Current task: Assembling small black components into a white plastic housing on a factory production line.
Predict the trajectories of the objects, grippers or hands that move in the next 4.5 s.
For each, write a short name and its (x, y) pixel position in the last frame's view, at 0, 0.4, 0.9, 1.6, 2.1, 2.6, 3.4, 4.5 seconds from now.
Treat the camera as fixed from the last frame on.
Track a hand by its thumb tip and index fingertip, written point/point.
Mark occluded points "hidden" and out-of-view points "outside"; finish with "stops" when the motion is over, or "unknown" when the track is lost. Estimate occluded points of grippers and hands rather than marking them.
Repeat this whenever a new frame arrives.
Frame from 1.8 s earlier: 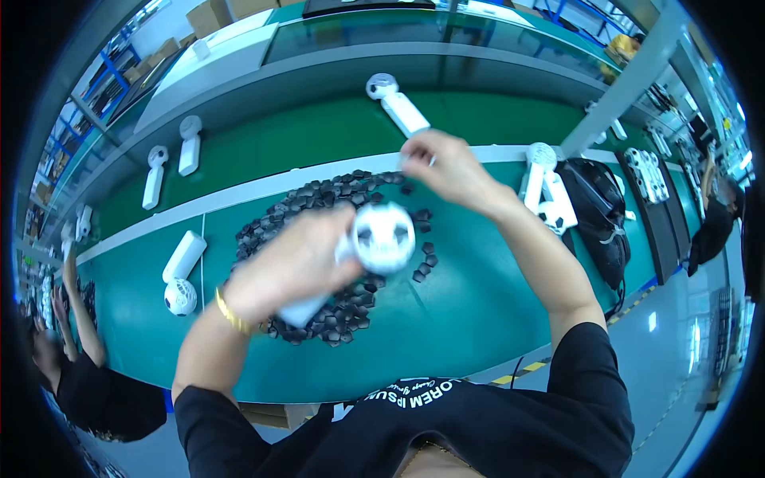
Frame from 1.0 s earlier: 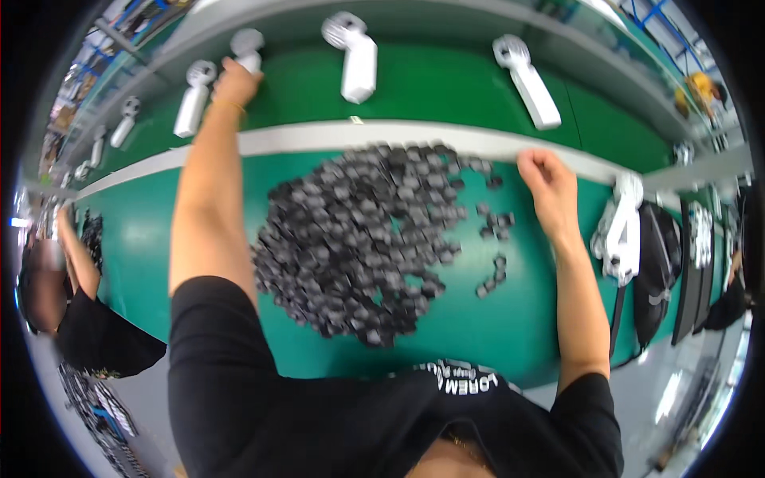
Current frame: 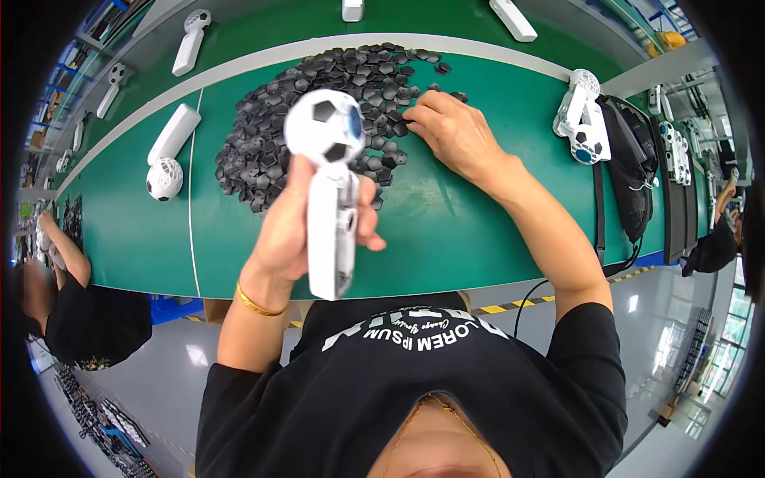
white soccer-ball handheld fan: (330, 185) (384, 236) (399, 242) (399, 240) (396, 239) (377, 251) stops
black pentagon piece: hidden (434, 130) (420, 207) (414, 205) (413, 211) (404, 229) (404, 235) (414, 237)
left hand: (296, 156)/(361, 163) (408, 230)/(391, 180) (420, 224)/(390, 173) (421, 220)/(386, 169) (417, 228)/(379, 175) (403, 246)/(377, 183) (397, 250)/(382, 181) (393, 255)/(388, 182)
right hand: (416, 125)/(410, 113) (434, 140)/(434, 133) (427, 207)/(433, 201) (417, 201)/(427, 204) (413, 201)/(426, 187) (412, 163)/(415, 147) (408, 153)/(406, 145) (412, 207)/(421, 202)

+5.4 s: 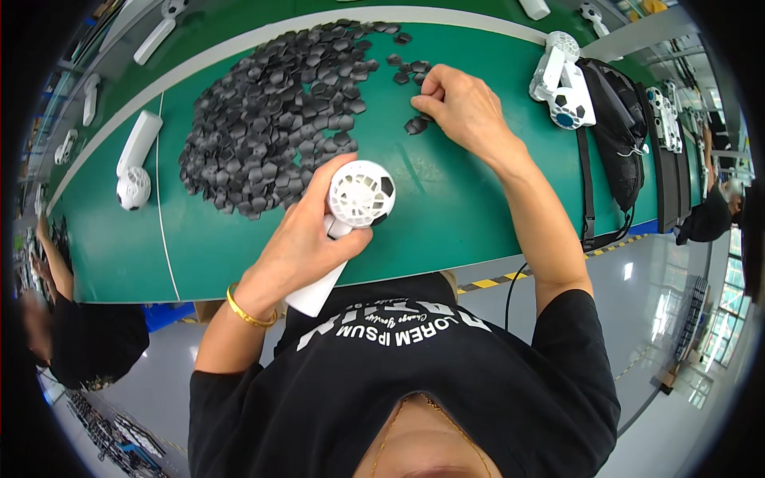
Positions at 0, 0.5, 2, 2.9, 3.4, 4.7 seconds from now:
white soccer-ball handheld fan: (342, 232) (350, 222) (359, 227) (361, 226) (358, 223) (366, 215)
black pentagon piece: (424, 114) (404, 172) (402, 186) (403, 197) (405, 194) hidden
black pentagon piece: hidden hidden hidden (421, 78) (423, 74) (387, 213)
left hand: (366, 230)/(353, 155) (361, 225)/(359, 169) (364, 232)/(368, 183) (364, 239)/(377, 175) (364, 234)/(376, 170) (345, 218)/(337, 214)
right hand: (421, 99)/(436, 94) (410, 162)/(415, 155) (399, 182)/(402, 178) (400, 185)/(408, 176) (427, 82)/(427, 67) (386, 198)/(390, 189)

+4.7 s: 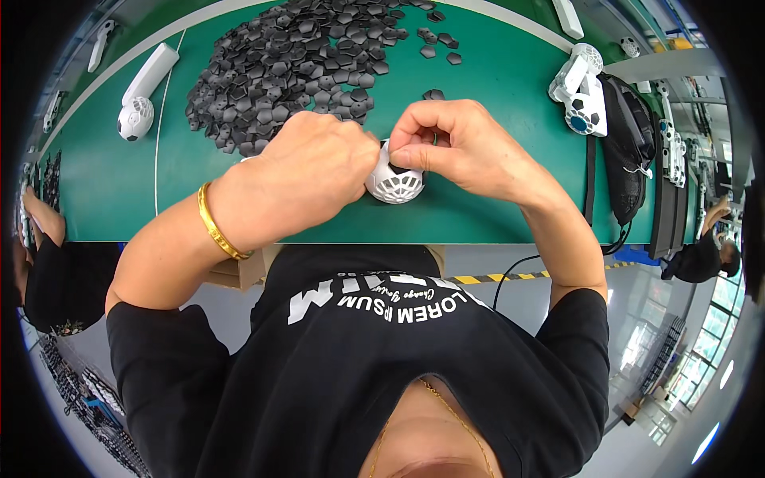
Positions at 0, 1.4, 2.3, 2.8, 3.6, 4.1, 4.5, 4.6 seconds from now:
white soccer-ball handheld fan: (371, 173) outside stops
white soccer-ball handheld fan: (102, 43) outside (310, 103) (370, 151) (376, 151) (378, 155) (379, 171) (371, 167)
black pentagon piece: hidden hidden (428, 53) (422, 97) (394, 120) (395, 128) (415, 168) (408, 164)
left hand: (349, 173)/(341, 168) outside (307, 55)/(342, 85) (398, 143)/(387, 112) (398, 135)/(373, 103) (398, 148)/(376, 112) (406, 180)/(393, 123) (401, 177)/(388, 117)
right hand: (396, 157)/(401, 150) (466, 77)/(467, 81) (432, 51)/(439, 45) (429, 85)/(432, 93) (398, 114)/(404, 131) (404, 118)/(416, 133) (459, 61)/(468, 65) (456, 61)/(467, 64)

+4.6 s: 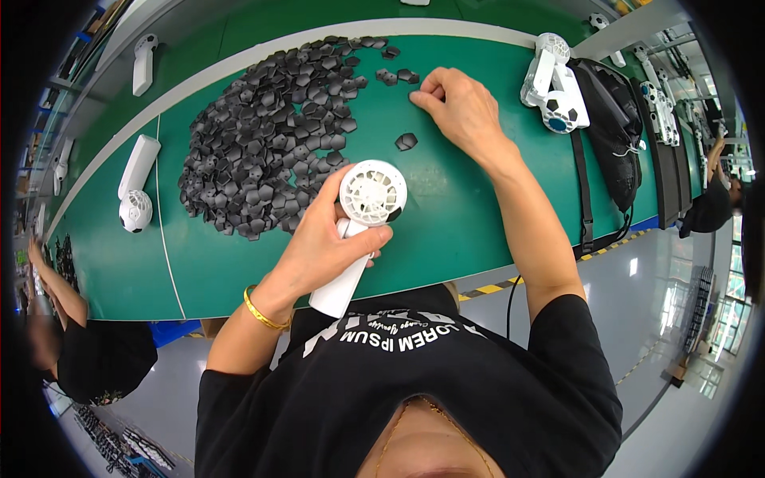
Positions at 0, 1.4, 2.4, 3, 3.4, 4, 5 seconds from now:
white soccer-ball handheld fan: (356, 233) (353, 239) (351, 236) (352, 241) (346, 228) (341, 226) (358, 230)
black pentagon piece: (415, 99) (385, 182) (390, 187) (391, 189) (386, 180) hidden (374, 182)
black pentagon piece: hidden hidden hidden (388, 77) (389, 76) (389, 88) (397, 198)
left hand: (388, 232)/(366, 172) (379, 235)/(357, 174) (384, 238)/(362, 175) (382, 242)/(361, 180) (374, 230)/(347, 163) (364, 230)/(346, 160) (369, 244)/(369, 173)
right hand: (420, 94)/(432, 93) (382, 179)/(395, 177) (387, 183)/(400, 181) (384, 188)/(393, 181) (383, 100)/(392, 88) (396, 89)/(405, 85) (392, 199)/(399, 183)

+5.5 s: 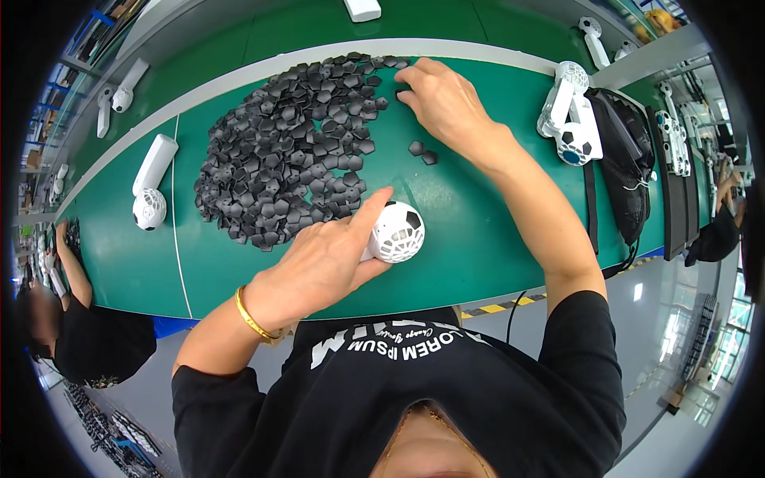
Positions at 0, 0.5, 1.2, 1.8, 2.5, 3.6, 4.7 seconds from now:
white soccer-ball handheld fan: (368, 245) (369, 252) (375, 252) (354, 238) (599, 73) stops
folded white soccer-ball fan: (129, 84) (129, 84) (129, 84) (129, 84) (129, 84) (314, 156) (342, 207)
black pentagon piece: (402, 92) (401, 139) (399, 232) (388, 220) hidden hidden hidden
black pentagon piece: (416, 148) (416, 148) (416, 148) (416, 148) (416, 148) (416, 150) (391, 211)
left hand: (383, 261)/(386, 191) (382, 256)/(376, 202) (373, 245)/(362, 226) (374, 257)/(370, 211) outside (265, 153)/(329, 147) (369, 199)/(354, 161)
right hand: (400, 93)/(409, 83) (404, 144)/(407, 142) (397, 220)/(404, 210) (396, 196)/(398, 186) (462, 127)/(462, 134) (422, 144)/(426, 135) (401, 196)/(406, 202)

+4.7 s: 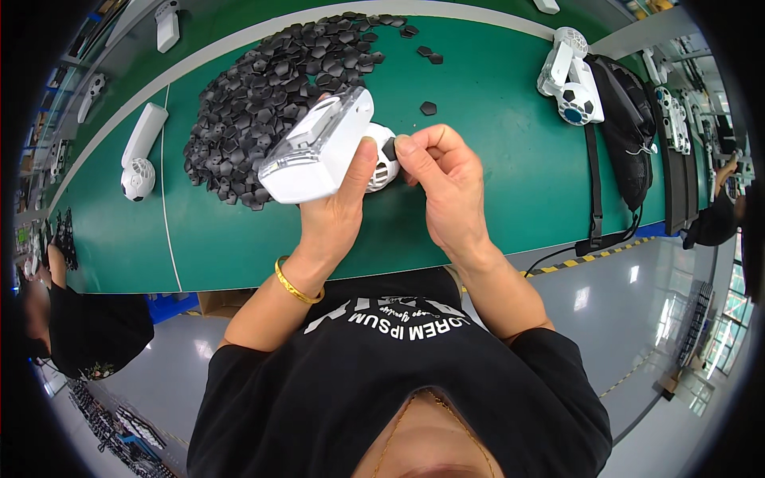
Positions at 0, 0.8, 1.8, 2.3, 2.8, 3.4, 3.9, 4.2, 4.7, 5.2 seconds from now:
folded white soccer-ball fan: (337, 149) (334, 154) (350, 155) (352, 180) (310, 133) (328, 123) (326, 122) (324, 122) (323, 119) (317, 121)
black pentagon piece: (390, 148) (386, 151) (391, 175) (372, 160) (351, 144) (370, 124) (370, 123) (368, 122) (366, 121) (356, 113)
black pentagon piece: (428, 109) (428, 109) (428, 109) (428, 109) (420, 112) (376, 164) (381, 162) (373, 163) (372, 161) (371, 150)
left hand: (365, 143)/(349, 109) (361, 144)/(348, 113) (379, 154)/(374, 125) (385, 183)/(371, 139) (324, 125)/(343, 104) (336, 106)/(368, 106) (336, 103)/(366, 100) (333, 103)/(364, 103) (331, 103)/(361, 103) (321, 101)/(358, 103)
right hand: (399, 139)/(405, 148) (387, 145)/(400, 154) (392, 171)/(418, 160) (396, 201)/(415, 184) (426, 107)/(440, 100) (380, 165)/(393, 151) (384, 165)/(400, 154) (382, 158)/(392, 149) (382, 159)/(390, 146) (377, 152)/(391, 143)

